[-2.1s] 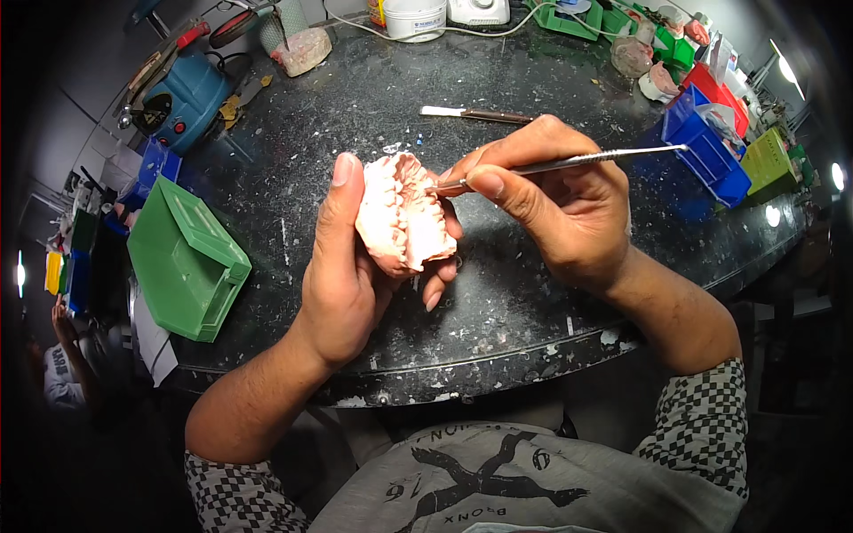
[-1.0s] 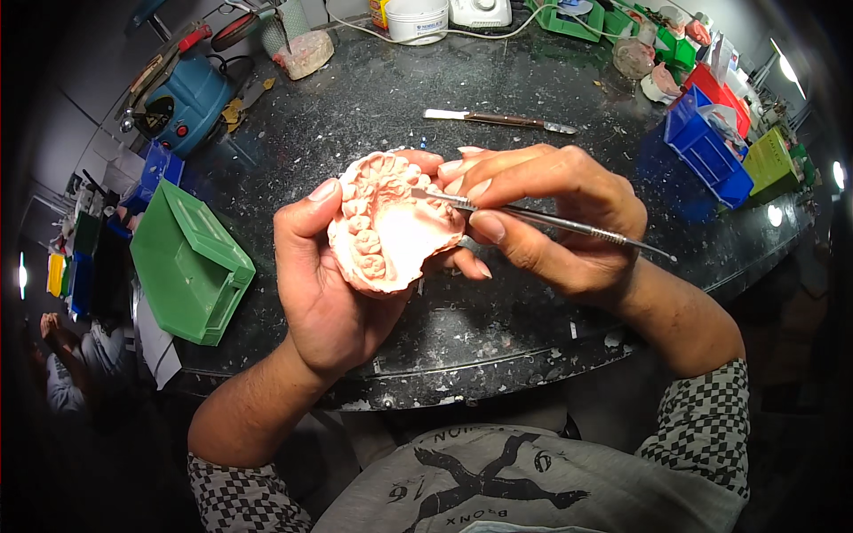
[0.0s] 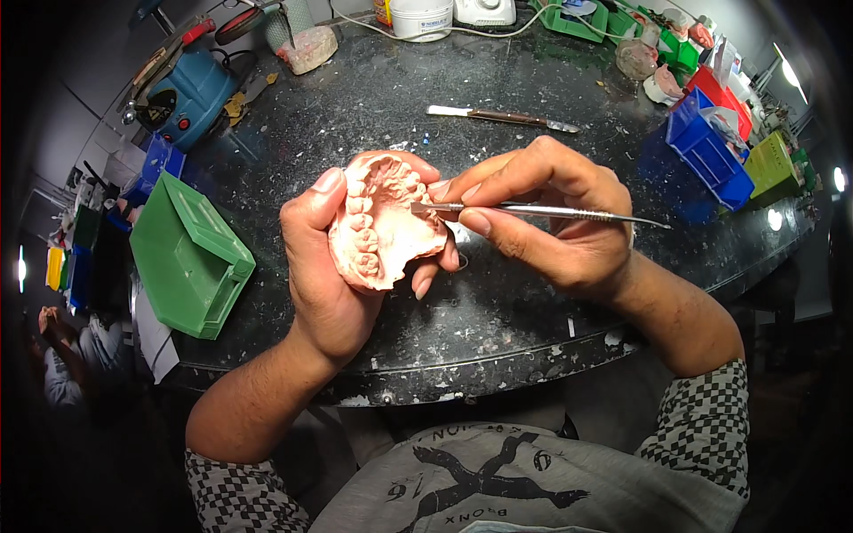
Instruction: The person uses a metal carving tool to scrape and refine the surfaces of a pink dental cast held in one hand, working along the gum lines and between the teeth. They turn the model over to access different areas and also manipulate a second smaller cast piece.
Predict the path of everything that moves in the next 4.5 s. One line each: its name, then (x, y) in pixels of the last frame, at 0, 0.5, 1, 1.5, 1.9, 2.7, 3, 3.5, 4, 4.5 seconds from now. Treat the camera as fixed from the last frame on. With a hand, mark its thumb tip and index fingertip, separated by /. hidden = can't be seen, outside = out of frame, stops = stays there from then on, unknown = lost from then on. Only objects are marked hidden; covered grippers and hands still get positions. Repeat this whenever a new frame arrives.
pink dental cast: (386, 221) (388, 228) (373, 208) (374, 208) (403, 229) (406, 245) stops
metal carving tool: (540, 211) (534, 235) (542, 176) (553, 162) (543, 191) (546, 185) (545, 180) (546, 179) (550, 169) (548, 170)
left hand: (316, 164)/(429, 173) (328, 175)/(432, 192) (316, 145)/(437, 168) (331, 143)/(447, 138) (349, 148)/(459, 168) (355, 154)/(472, 194) (354, 155)/(473, 195) (358, 157)/(473, 196) (352, 155)/(473, 196) (358, 156)/(471, 209)
right hand: (476, 222)/(475, 200) (466, 246)/(463, 221) (493, 194)/(485, 173) (523, 161)/(506, 124) (494, 205)/(492, 179) (487, 208)/(483, 190) (486, 204)/(482, 186) (487, 202)/(482, 186) (501, 188)/(495, 176) (501, 186)/(491, 177)

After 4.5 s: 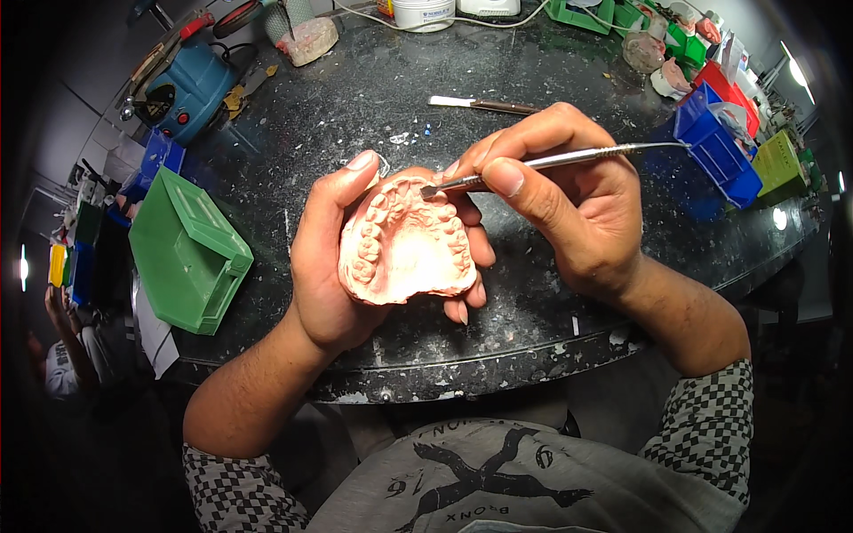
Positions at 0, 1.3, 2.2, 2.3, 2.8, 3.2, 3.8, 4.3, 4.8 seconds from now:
pink dental cast: (407, 241) (409, 250) (413, 255) (412, 255) (411, 256) (410, 259) (407, 255) (415, 258) (414, 252)
metal carving tool: (554, 161) (539, 179) (537, 175) (537, 176) (537, 178) (538, 182) (536, 205) (542, 207) (543, 182)
left hand: (355, 147)/(474, 201) (366, 157)/(478, 199) (384, 165)/(478, 217) (384, 163)/(479, 220) (380, 164)/(481, 220) (382, 165)/(484, 229) (376, 167)/(483, 216) (381, 169)/(487, 208) (383, 164)/(489, 202)
right hand: (505, 177)/(494, 168) (491, 207)/(474, 187) (486, 205)/(472, 190) (485, 207)/(471, 191) (484, 213)/(467, 193) (489, 209)/(467, 192) (470, 234)/(451, 209) (473, 238)/(454, 214) (484, 199)/(454, 189)

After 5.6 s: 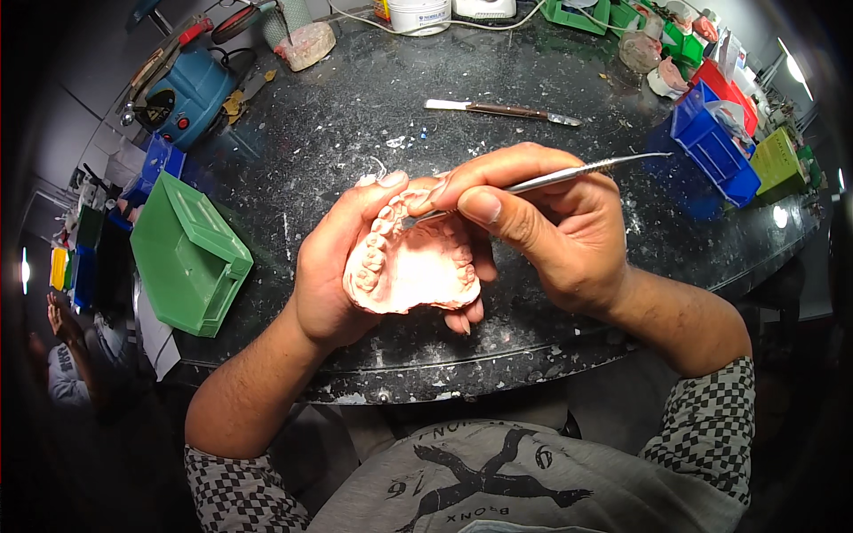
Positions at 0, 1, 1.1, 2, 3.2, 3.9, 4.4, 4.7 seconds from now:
pink dental cast: (412, 255) (393, 248) (398, 233) (364, 139) (361, 204) (371, 223) (385, 228) (387, 232)
metal carving tool: (534, 183) (574, 123) (581, 115) (533, 140) (573, 219) (563, 236) (560, 272) (549, 294)
left hand: (379, 168)/(481, 209) (371, 158)/(487, 212) (368, 154)/(468, 199) (388, 194)/(368, 83) (460, 224)/(316, 72) (441, 211)/(365, 128) (438, 221)/(392, 146) (433, 222)/(393, 143)
right hand: (480, 208)/(452, 199) (597, 87)/(500, 98) (605, 84)/(509, 103) (509, 150)/(496, 122) (532, 241)/(499, 202) (502, 268)/(476, 220) (467, 290)/(463, 232) (461, 286)/(465, 238)

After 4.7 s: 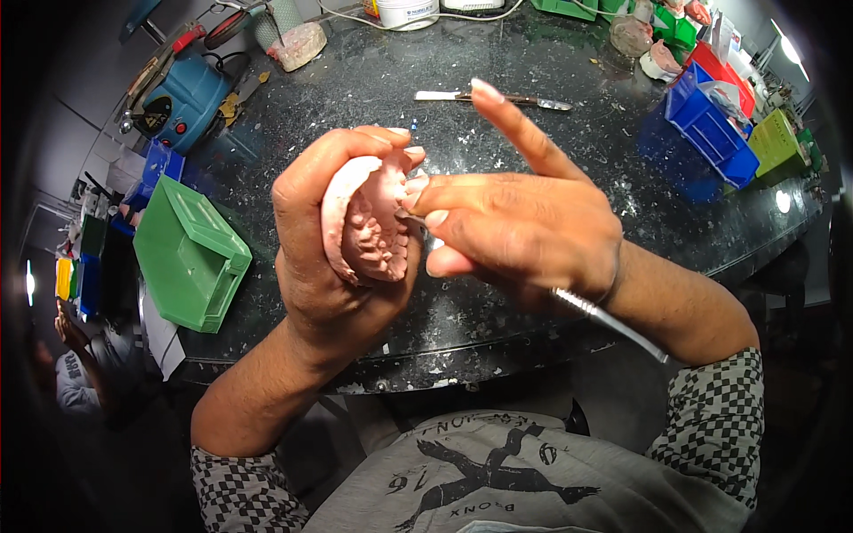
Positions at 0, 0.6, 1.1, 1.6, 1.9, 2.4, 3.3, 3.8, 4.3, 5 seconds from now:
pink dental cast: (368, 220) (382, 158) (382, 172) (383, 173) (383, 173) (376, 167) (373, 159) (380, 165) stops
metal carving tool: (533, 277) (522, 143) (507, 158) (506, 161) (506, 158) (499, 165) (522, 214) (521, 220) (521, 251) (521, 242)
left hand: (417, 210)/(367, 132) (390, 216)/(389, 112) (374, 238)/(387, 119) (431, 239)/(362, 85) (426, 224)/(360, 86) (428, 213)/(356, 84) (427, 211)/(363, 88) (416, 223)/(370, 103) (416, 230)/(366, 101) (423, 245)/(368, 101)
right hand: (444, 272)/(443, 221) (478, 156)/(481, 137) (463, 192)/(465, 173) (467, 192)/(465, 176) (467, 189)/(465, 175) (462, 193)/(447, 176) (467, 215)/(451, 201) (469, 218)/(451, 217) (465, 243)/(452, 237) (464, 235)/(451, 231)

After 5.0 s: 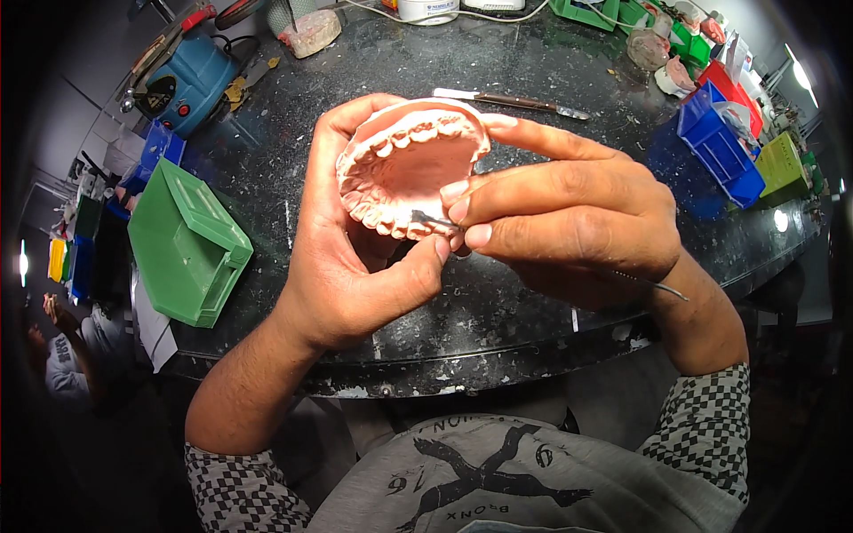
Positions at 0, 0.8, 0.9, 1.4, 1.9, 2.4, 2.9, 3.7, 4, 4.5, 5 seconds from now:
pink dental cast: (411, 168) (412, 168) (411, 170) (410, 186) (407, 161) (397, 141) (407, 161) (388, 227) (403, 230) (414, 236) (421, 243)
metal carving tool: (553, 253) (552, 247) (579, 227) (579, 257) (561, 243) (590, 164) (572, 156) (582, 189) (577, 177) (559, 168) (547, 174)
left hand: (451, 249)/(398, 94) (444, 244)/(402, 111) (447, 245)/(404, 109) (455, 273)/(401, 97) (442, 242)/(386, 91) (444, 174)/(393, 91) (461, 205)/(413, 104) (304, 125)/(438, 162) (320, 115)/(446, 169) (350, 133)/(456, 189) (380, 153)/(449, 199)
right hand: (494, 242)/(485, 238) (502, 242)/(498, 230) (529, 226)/(549, 209) (522, 257)/(544, 245) (496, 229)/(499, 224) (542, 158)/(542, 115) (511, 159)/(511, 130) (510, 209)/(499, 178) (504, 202)/(493, 173) (498, 191)/(481, 178) (486, 195)/(470, 190)

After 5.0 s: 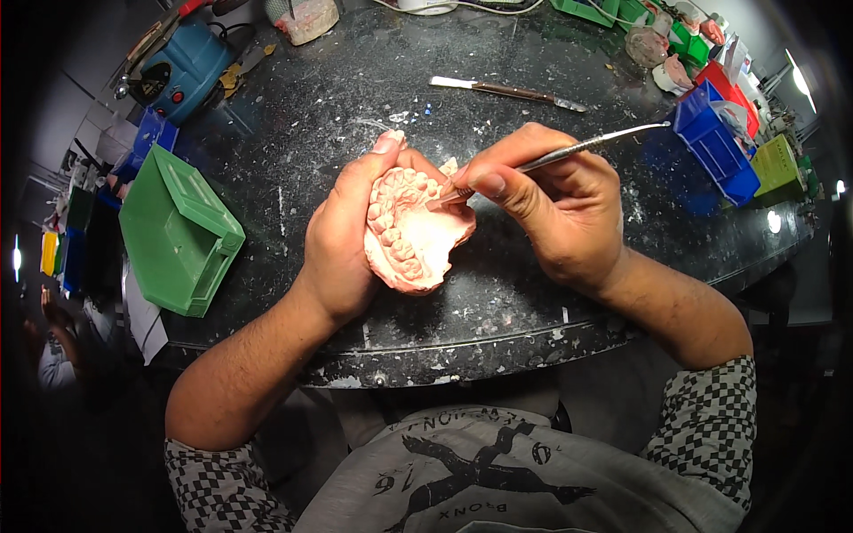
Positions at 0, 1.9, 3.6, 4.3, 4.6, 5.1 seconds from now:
pink dental cast: (416, 229) (367, 150) (399, 105) (398, 113) (396, 143) (402, 180)
metal carving tool: (546, 160) (575, 109) (574, 112) (562, 122) (576, 113) (579, 164)
left hand: (376, 137)/(446, 185) (307, 96)/(417, 86) (333, 98)/(404, 81) (343, 96)/(394, 93) (339, 97)/(390, 112) (392, 103)/(404, 161)
right hand: (485, 179)/(468, 174) (535, 108)/(523, 68) (554, 85)/(506, 58) (517, 135)/(510, 94) (538, 125)/(518, 101) (510, 183)/(506, 157)

